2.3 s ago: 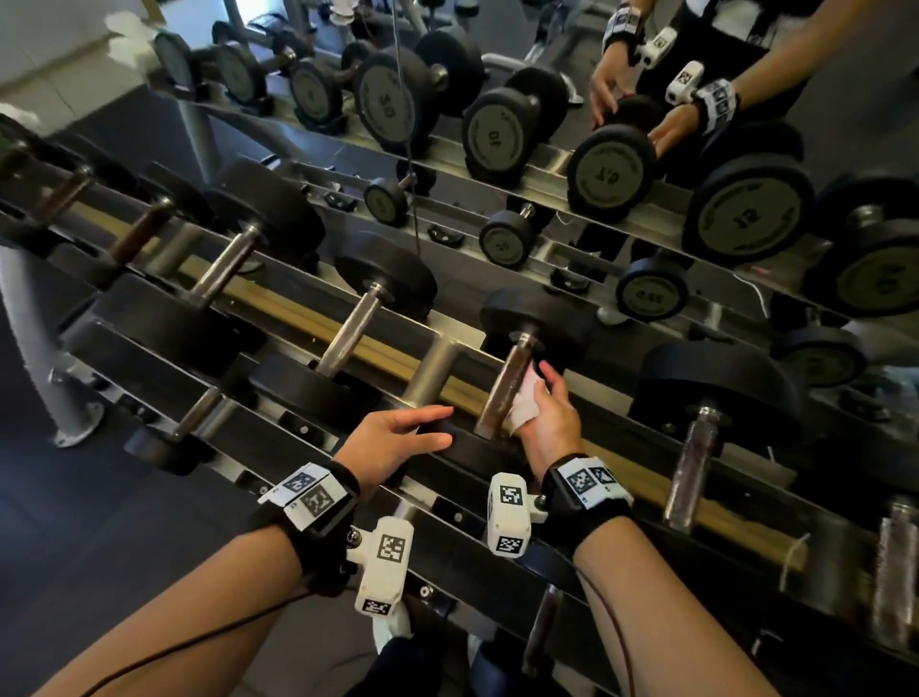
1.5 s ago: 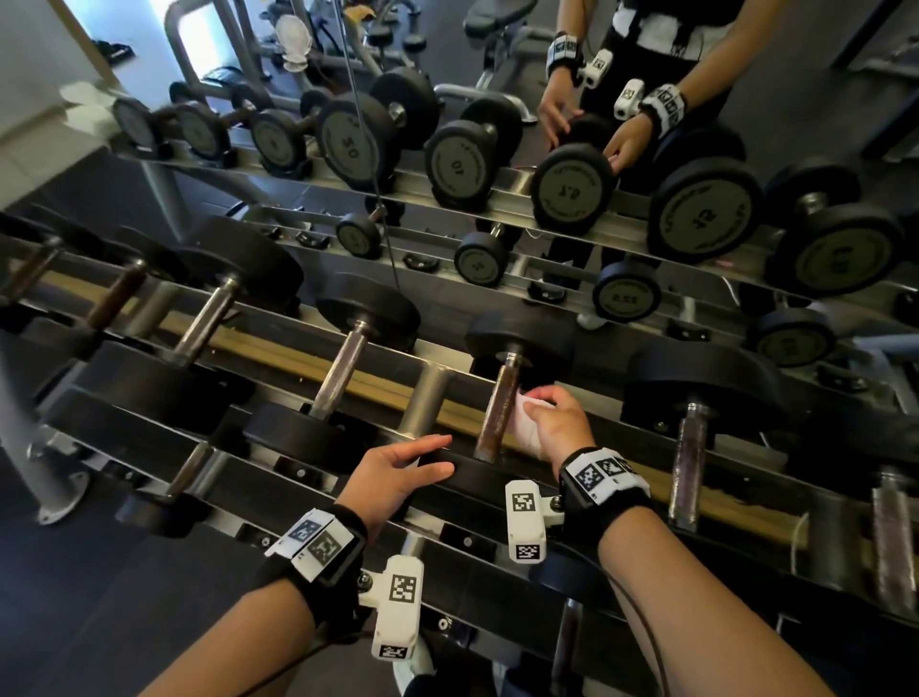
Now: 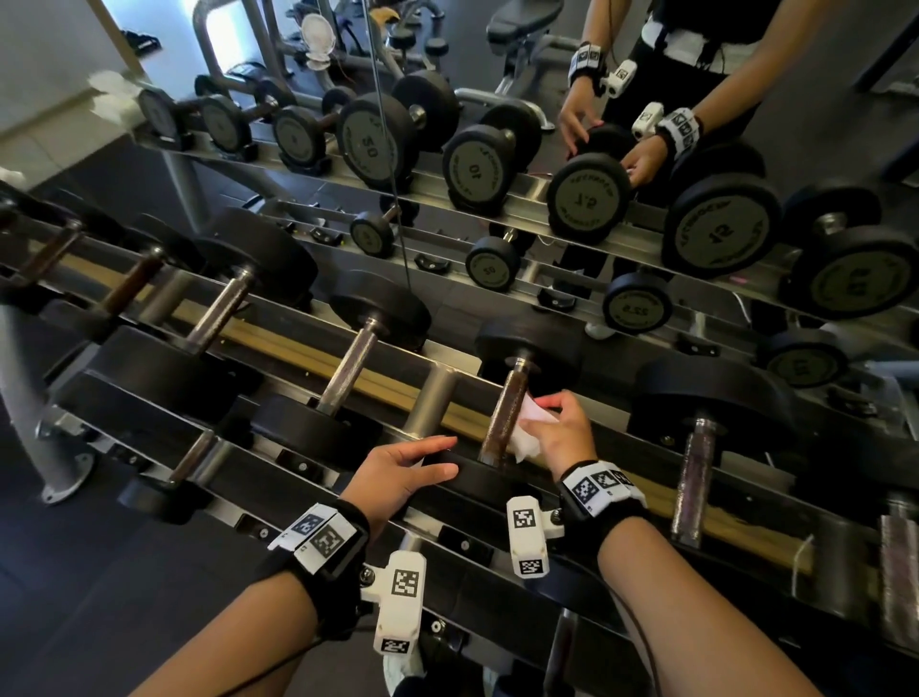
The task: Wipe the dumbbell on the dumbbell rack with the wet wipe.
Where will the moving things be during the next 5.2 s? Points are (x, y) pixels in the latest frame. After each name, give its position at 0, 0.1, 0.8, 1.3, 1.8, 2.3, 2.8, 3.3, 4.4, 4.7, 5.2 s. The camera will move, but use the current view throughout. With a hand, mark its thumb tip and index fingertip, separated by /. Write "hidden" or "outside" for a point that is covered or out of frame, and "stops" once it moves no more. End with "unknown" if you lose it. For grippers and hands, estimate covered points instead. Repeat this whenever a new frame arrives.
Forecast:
white wet wipe: (528, 427) (530, 428) (545, 407) (528, 437) (497, 453) (510, 409) (605, 440) (803, 515) (764, 541) (740, 491) (775, 504)
left hand: (453, 476)/(457, 441) (454, 476)/(456, 440) (453, 476)/(456, 440) (452, 474)/(455, 441) (455, 474)/(458, 443) (453, 472)/(457, 440) (486, 455)/(489, 426) (672, 535)/(676, 517) (679, 555)/(661, 528) (677, 555)/(663, 528) (685, 560)/(670, 531)
right hand: (519, 422)/(532, 406) (525, 425)/(531, 403) (542, 412)/(539, 400) (515, 417)/(530, 420) (485, 456)/(503, 461) (509, 420)/(512, 423) (617, 425)/(593, 413) (823, 495)/(787, 486) (733, 517)/(732, 536) (735, 487)/(708, 472) (763, 489)/(753, 490)

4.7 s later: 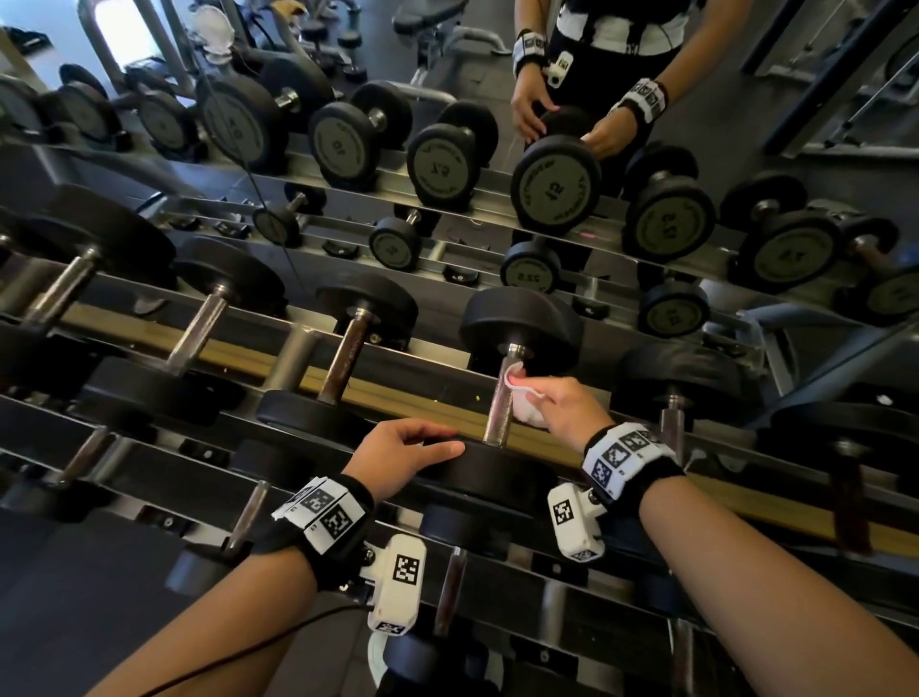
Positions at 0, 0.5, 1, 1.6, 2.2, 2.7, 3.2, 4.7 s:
white wet wipe: (524, 395) (539, 398) (541, 426) (558, 384) (516, 385) (555, 395) (520, 400) (492, 387)
left hand: (460, 450)/(458, 433) (460, 450)/(459, 432) (463, 439)/(465, 411) (537, 371)/(541, 373) (484, 397)/(481, 368) (471, 433)/(459, 401) (472, 442)/(471, 430) (470, 441)/(466, 435)
right hand: (520, 392)/(500, 384) (535, 389)/(517, 387) (540, 413)/(550, 409) (540, 407)/(576, 356) (529, 399)/(532, 388) (552, 394)/(544, 374) (514, 405)/(500, 416) (508, 403)/(476, 396)

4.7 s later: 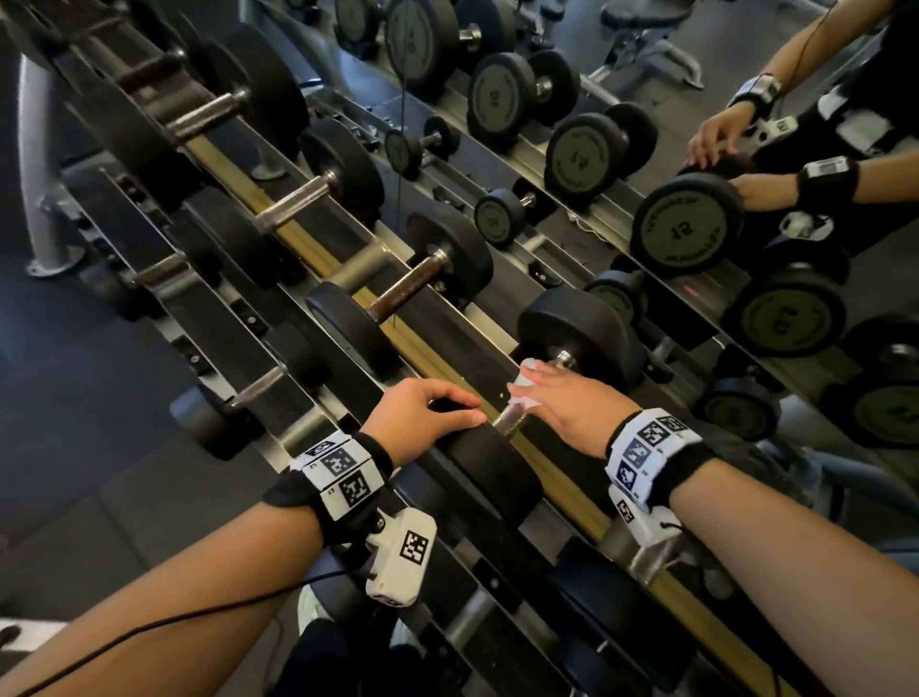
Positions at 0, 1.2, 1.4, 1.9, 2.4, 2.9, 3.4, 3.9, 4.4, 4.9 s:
white wet wipe: (527, 382) (542, 389) (532, 345) (520, 385) (515, 397) (513, 399) (515, 404) (513, 397) (534, 406) (561, 429)
right hand: (534, 403)/(507, 383) (556, 422)/(536, 406) (527, 421)/(526, 383) (555, 398)/(516, 383) (558, 405)/(516, 407) (557, 404)/(509, 393) (555, 411)/(513, 401) (532, 421)/(509, 417) (557, 438)/(517, 414) (577, 431)/(566, 416)

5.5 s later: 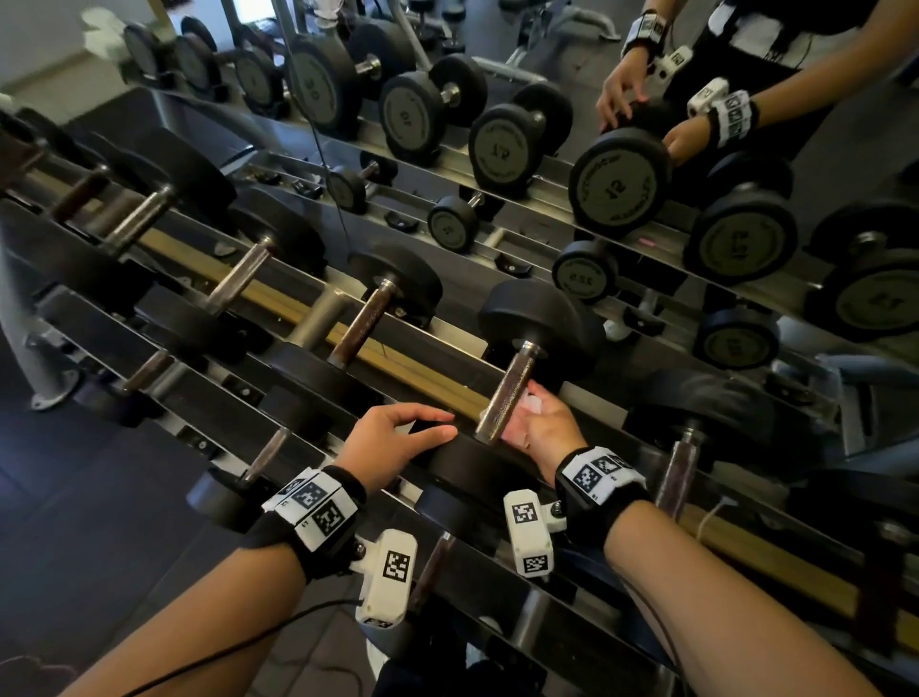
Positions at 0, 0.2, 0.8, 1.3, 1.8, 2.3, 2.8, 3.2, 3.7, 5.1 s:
white wet wipe: (523, 417) (527, 421) (522, 427) (525, 421) (535, 400) (536, 400) (537, 397) (524, 430) (561, 428) (711, 492)
left hand: (452, 431)/(455, 417) (453, 432)/(455, 417) (450, 432)/(453, 416) (449, 433)/(453, 417) (447, 434)/(453, 417) (451, 432)/(453, 415) (451, 432)/(455, 417) (452, 433)/(455, 420) (457, 433)/(463, 430) (672, 575)/(661, 541)
right hand: (516, 414)/(517, 388) (528, 434)/(528, 400) (518, 434)/(507, 402) (518, 418)/(517, 393) (526, 407)/(526, 372) (526, 382)/(516, 377) (532, 389)/(523, 377) (517, 413)/(509, 415) (574, 442)/(550, 419) (713, 477)/(695, 456)

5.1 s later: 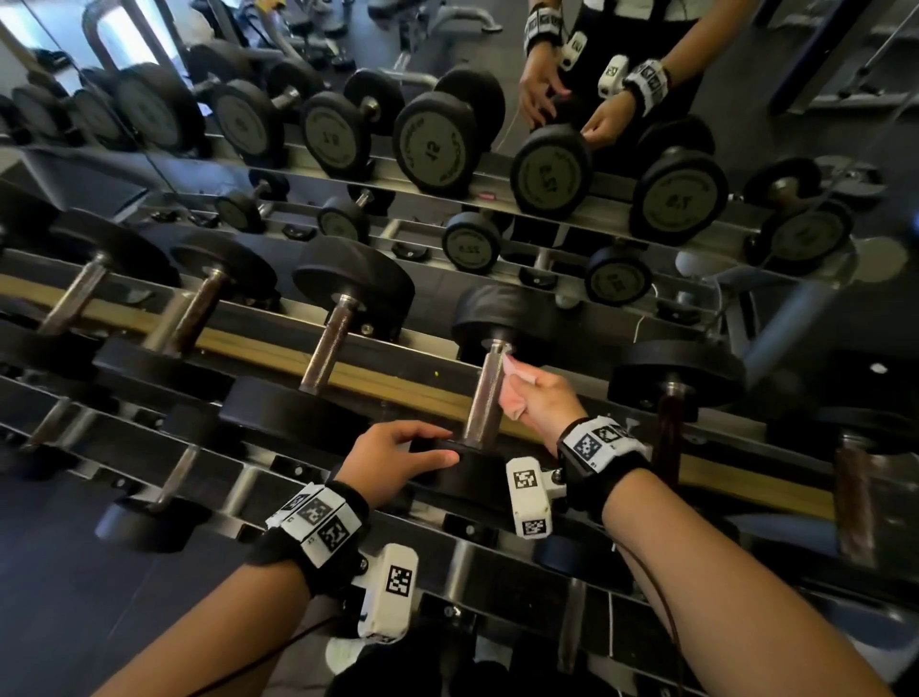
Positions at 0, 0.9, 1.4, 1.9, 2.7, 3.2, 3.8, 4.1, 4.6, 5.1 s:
white wet wipe: (513, 391) (501, 403) (504, 381) (504, 393) (491, 422) (512, 388) (517, 401) (512, 399) (511, 402) (507, 420)
right hand: (508, 376)/(497, 363) (495, 403)/(475, 393) (497, 396)/(482, 378) (502, 397)/(485, 381) (491, 425)/(474, 425) (513, 383)/(501, 369) (519, 420)/(521, 367) (509, 415)/(500, 374) (507, 407)/(495, 377) (508, 426)/(498, 393)

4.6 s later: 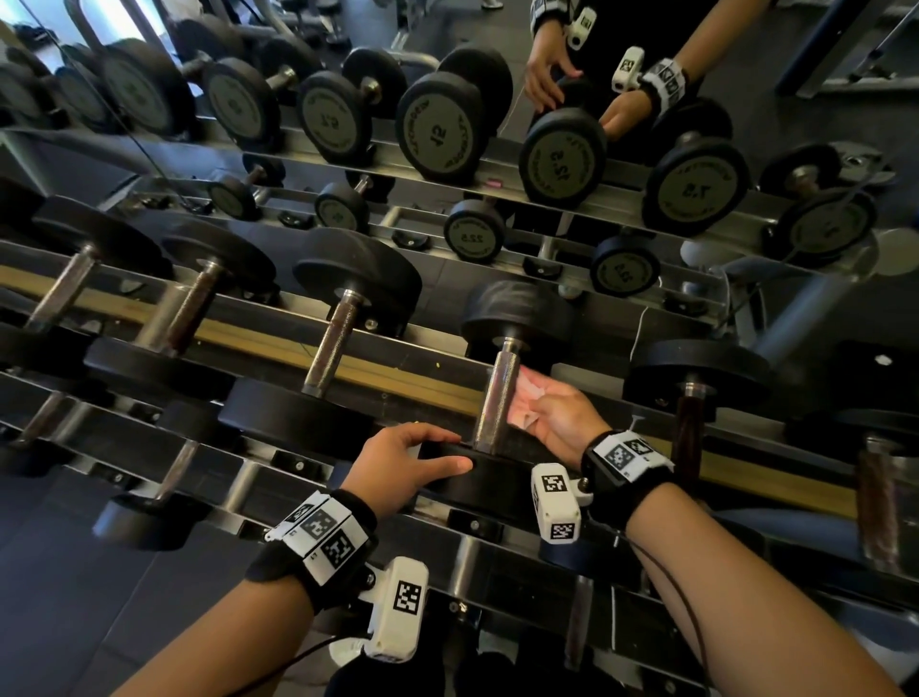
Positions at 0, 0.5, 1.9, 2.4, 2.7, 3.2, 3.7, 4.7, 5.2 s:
white wet wipe: (524, 402) (520, 421) (523, 421) (529, 411) (524, 410) (511, 401) (527, 429) (488, 345) (480, 390)
right hand: (520, 408)/(507, 375) (522, 428)/(510, 392) (525, 449)/(524, 378) (544, 426)/(544, 371) (516, 425)/(529, 392) (510, 412)/(504, 386) (541, 447)/(523, 401) (487, 340)/(462, 333) (491, 403)/(467, 388)

